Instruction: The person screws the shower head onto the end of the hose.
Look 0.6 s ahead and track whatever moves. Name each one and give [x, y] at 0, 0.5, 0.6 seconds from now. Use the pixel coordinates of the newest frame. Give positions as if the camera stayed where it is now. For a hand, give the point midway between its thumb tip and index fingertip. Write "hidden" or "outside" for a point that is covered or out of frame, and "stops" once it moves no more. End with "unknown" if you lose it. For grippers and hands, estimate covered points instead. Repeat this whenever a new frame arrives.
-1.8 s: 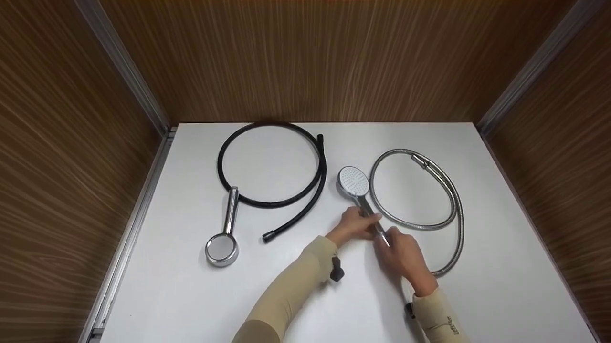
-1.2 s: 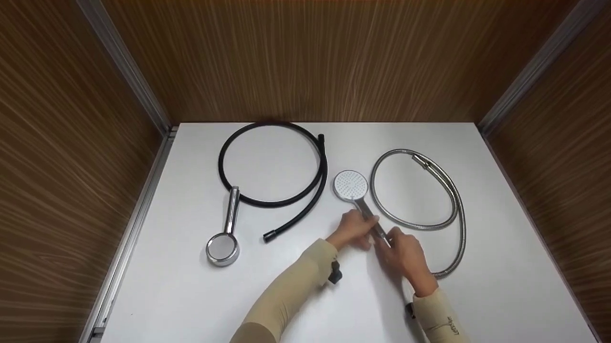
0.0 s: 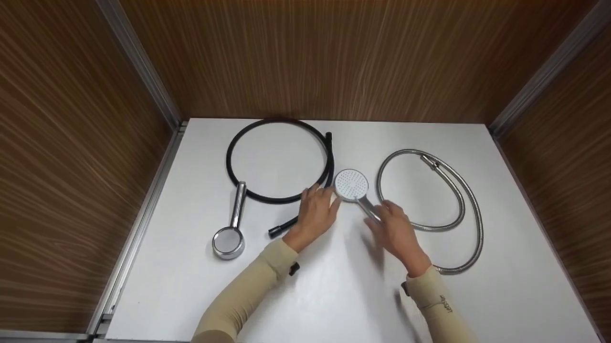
left hand: [343, 192] [328, 191] [325, 191]
right hand: [375, 211] [354, 205] [350, 205]

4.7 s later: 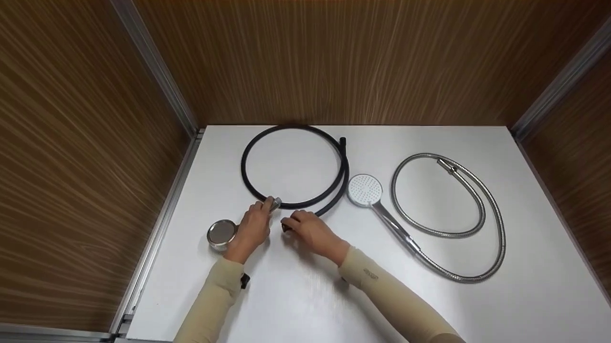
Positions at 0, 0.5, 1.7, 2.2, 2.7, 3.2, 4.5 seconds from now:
small chrome shower head: [238, 227] [234, 230] [233, 235] [235, 238] stops
left hand: [277, 204] [277, 207] [288, 218] stops

